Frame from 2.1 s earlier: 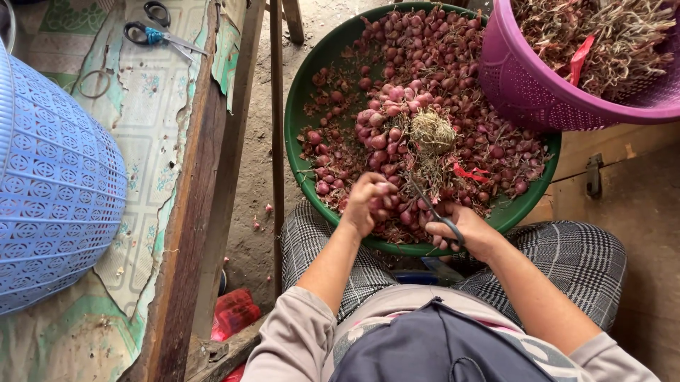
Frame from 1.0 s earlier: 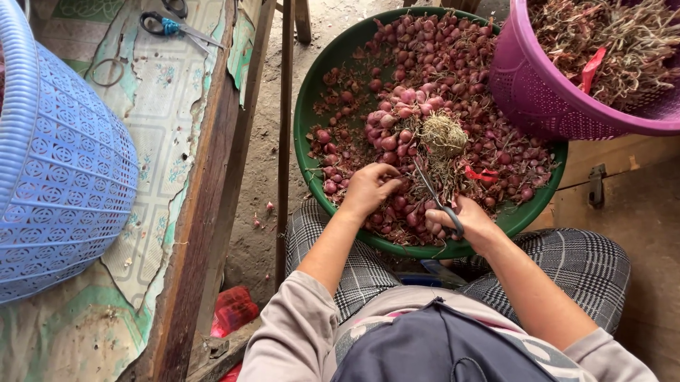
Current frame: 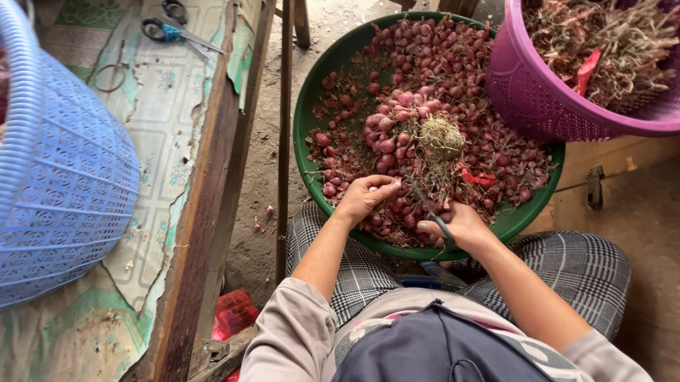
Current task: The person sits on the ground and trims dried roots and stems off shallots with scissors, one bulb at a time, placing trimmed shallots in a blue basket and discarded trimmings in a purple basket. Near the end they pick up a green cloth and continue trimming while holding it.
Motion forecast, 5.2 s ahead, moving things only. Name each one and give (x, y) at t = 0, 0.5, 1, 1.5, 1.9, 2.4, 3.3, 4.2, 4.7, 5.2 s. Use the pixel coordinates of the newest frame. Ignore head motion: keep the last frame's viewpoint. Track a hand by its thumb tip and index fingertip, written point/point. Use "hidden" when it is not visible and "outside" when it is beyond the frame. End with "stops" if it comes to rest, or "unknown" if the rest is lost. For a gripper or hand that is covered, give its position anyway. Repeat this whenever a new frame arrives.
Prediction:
dark-handled scissors: (432, 214) (432, 196) (457, 177) (451, 210) (447, 207) (447, 211) (443, 203) (357, 161) (467, 177) (446, 223)
small handful of shallots: (393, 186) (411, 192) (423, 201) (393, 185) (394, 184) (399, 191) (406, 204) hidden hidden hidden
left hand: (398, 186)/(400, 182) (405, 190)/(414, 190) (401, 188)/(410, 187) (391, 177)/(397, 179) (400, 186)/(400, 181) (405, 192)/(405, 188) (410, 205)/(416, 204) (223, 115)/(213, 125) (362, 171)/(357, 175) (409, 192)/(402, 186)
right hand: (421, 223)/(428, 214) (418, 204)/(425, 181) (432, 193)/(444, 173) (451, 235)/(459, 204) (442, 232)/(460, 211) (439, 232)/(451, 222) (432, 228)/(440, 210) (338, 196)/(336, 152) (457, 197)/(469, 182) (440, 241)/(448, 229)

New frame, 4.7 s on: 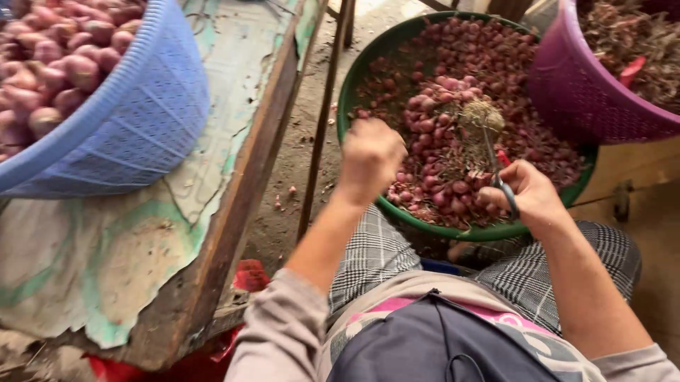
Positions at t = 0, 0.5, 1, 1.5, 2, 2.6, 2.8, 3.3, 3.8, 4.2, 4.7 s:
dark-handled scissors: (496, 173) (468, 218) (458, 208) (454, 205) (469, 222) (461, 208) (459, 213) (446, 204) (470, 213) (462, 224) (465, 212)
small handful of shallots: hidden (427, 184) (430, 189) (417, 187) hidden hidden hidden (420, 190) (419, 190) (418, 189) (409, 179)
left hand: (399, 149)/(393, 151) (434, 184)/(428, 178) (438, 188)/(432, 184) (425, 184)/(421, 179) (420, 193)/(412, 186) (422, 173)/(421, 174) (418, 184)/(415, 171) (426, 190)/(417, 188) (425, 184)/(419, 178) (427, 192)/(419, 190) (420, 171)/(416, 171)
right hand: (484, 191)/(496, 179) (461, 233)/(468, 225) (444, 218)/(456, 211) (443, 215)/(456, 208) (462, 237)/(466, 228) (452, 220)/(455, 213) (451, 225)/(457, 218) (436, 218)/(447, 215) (461, 224)/(464, 214) (460, 239)/(466, 232) (456, 222)/(461, 213)

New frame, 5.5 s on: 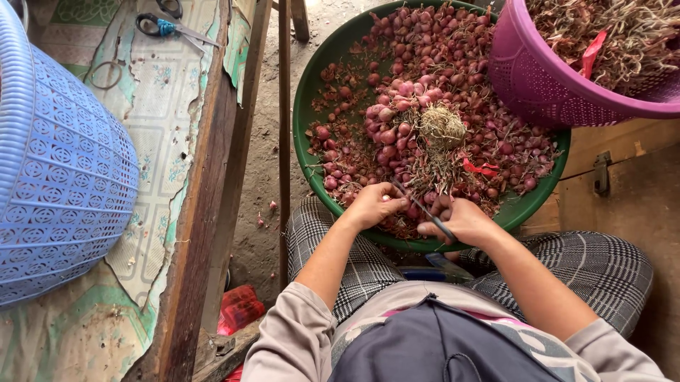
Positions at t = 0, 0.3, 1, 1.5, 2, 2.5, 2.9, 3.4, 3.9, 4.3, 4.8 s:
dark-handled scissors: (425, 210) (449, 210) (448, 223) (449, 207) (396, 161) (392, 140) (491, 199) (449, 214) (439, 211) (445, 202) (452, 219)
small handful of shallots: (391, 196) (395, 193) (404, 201) (397, 200) (353, 167) hidden hidden hidden hidden hidden hidden
small handful of shallots: hidden hidden hidden hidden hidden hidden hidden (414, 194) (411, 195) (403, 190) (393, 183)
left hand: (407, 202)/(402, 199) (398, 188)/(397, 186) (406, 206)/(402, 196) (412, 202)/(411, 196) (372, 165)/(369, 153) (166, 83)/(42, 40) (428, 195)/(417, 187) (419, 191)/(412, 188) (417, 194)/(411, 190) (391, 176)/(390, 174) (397, 190)/(396, 181)
right hand: (424, 231)/(434, 222) (440, 227)/(448, 214) (445, 241)/(453, 230) (436, 219)/(438, 198) (380, 181)/(377, 143) (375, 170)/(383, 138) (480, 219)/(488, 204) (442, 229)/(449, 220) (431, 227)/(438, 215) (436, 218)/(443, 205) (451, 238)/(455, 227)

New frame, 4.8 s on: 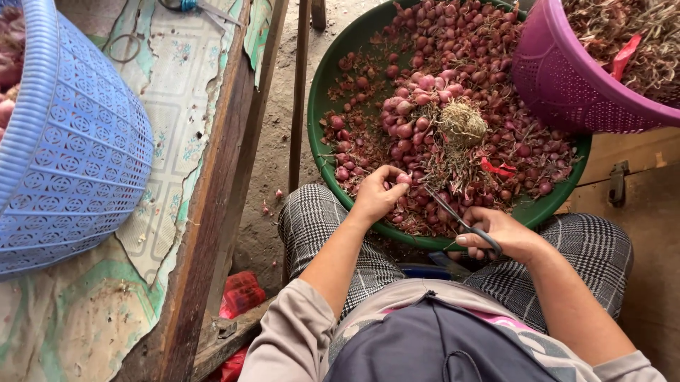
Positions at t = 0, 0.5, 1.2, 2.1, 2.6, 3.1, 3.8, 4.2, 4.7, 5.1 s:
dark-handled scissors: (460, 220) (441, 216) (451, 217) (459, 205) (463, 219) (446, 205) (468, 212) (452, 222) (475, 224) (461, 216)
small handful of shallots: (403, 179) (412, 199) hidden hidden (410, 178) (411, 183) (413, 191) (415, 195) (414, 190) (423, 195)
left hand: (407, 186)/(406, 177) (419, 200)/(415, 194) (414, 176)/(408, 167) (410, 169)/(410, 165) (426, 182)/(421, 180) (422, 181)/(423, 182) (415, 187)/(415, 181) (423, 198)/(417, 197) (423, 190)/(418, 190) (430, 199)/(421, 189)
right hand: (458, 238)/(462, 228) (436, 232)/(448, 220) (442, 232)/(450, 221) (449, 219)/(453, 208) (459, 233)/(462, 224) (438, 219)/(447, 215) (459, 227)/(462, 214) (448, 238)/(452, 232) (474, 247)/(485, 231) (460, 234)/(468, 227)

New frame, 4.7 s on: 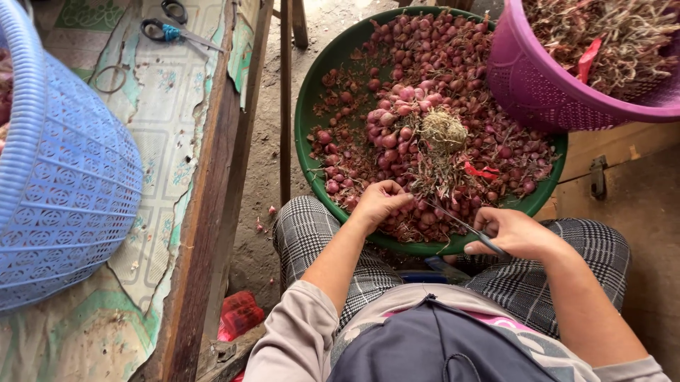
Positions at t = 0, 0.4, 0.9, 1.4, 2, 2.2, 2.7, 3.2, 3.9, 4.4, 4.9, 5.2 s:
dark-handled scissors: (466, 226) (452, 220) (444, 217) (443, 217) (449, 219) (441, 196) (326, 161) (498, 113) (483, 127) (455, 158) (482, 158) (451, 196)
shallot bunch tied with red ribbon: (429, 135) (429, 135) (429, 135) (429, 135) (429, 135) (429, 135) (429, 135) (429, 135) (426, 146) (413, 161) (424, 160) (431, 157)
small handful of shallots: (405, 197) (414, 202) (412, 204) (410, 201) (398, 200) (404, 197) (204, 148) hidden hidden hidden hidden hidden
left hand: (413, 197)/(409, 197) (421, 205)/(412, 196) (422, 209)/(418, 205) (420, 208)/(415, 203) (414, 207)/(415, 199) (415, 199)/(420, 190) (220, 143)/(211, 137) (257, 141)/(227, 123) (374, 193)/(371, 187) (495, 307)/(496, 312) outside (400, 176)/(395, 153)
right hand: (467, 249)/(477, 232) (453, 237)/(460, 230) (439, 234)/(446, 226) (434, 232)/(442, 221) (440, 235)/(442, 216) (425, 211)/(430, 187) (321, 203)/(309, 157) (461, 138)/(496, 113) (463, 151)/(459, 122) (433, 167)/(440, 129) (458, 159)/(491, 125) (444, 210)/(446, 195)

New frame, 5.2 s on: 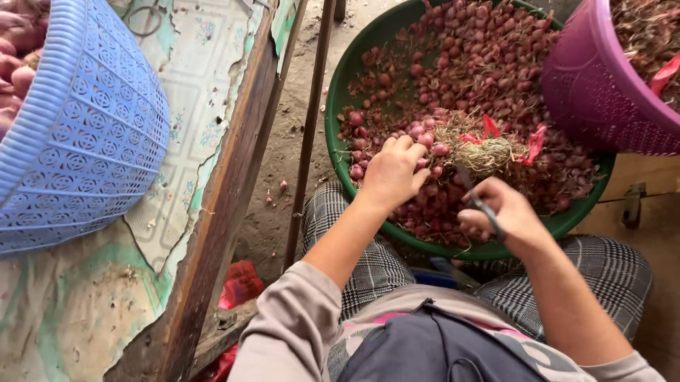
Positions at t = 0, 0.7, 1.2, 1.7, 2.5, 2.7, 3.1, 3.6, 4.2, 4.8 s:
dark-handled scissors: (475, 199) (441, 194) (431, 196) (452, 194) (428, 192) (442, 196) (427, 195) (445, 195) (425, 190) (429, 197)
small handful of shallots: hidden (411, 163) (405, 172) (403, 174) (400, 175) (391, 169) (394, 178) (396, 177) stops
left hand: (426, 171)/(426, 146) (420, 163)/(417, 162) (407, 167)/(406, 169) (430, 153)/(420, 147) (414, 179)/(409, 167) (407, 170)/(401, 164) (411, 178)/(403, 176) (411, 155)/(417, 140) (412, 177)/(403, 179) (411, 178)/(405, 180)
right hand: (465, 213)/(469, 198) (437, 211)/(440, 208) (423, 211)/(430, 205) (447, 210)/(442, 202) (424, 211)/(429, 205) (436, 216)/(439, 210) (423, 211)/(428, 208) (442, 212)/(440, 207) (418, 206)/(426, 202) (422, 210)/(428, 203)

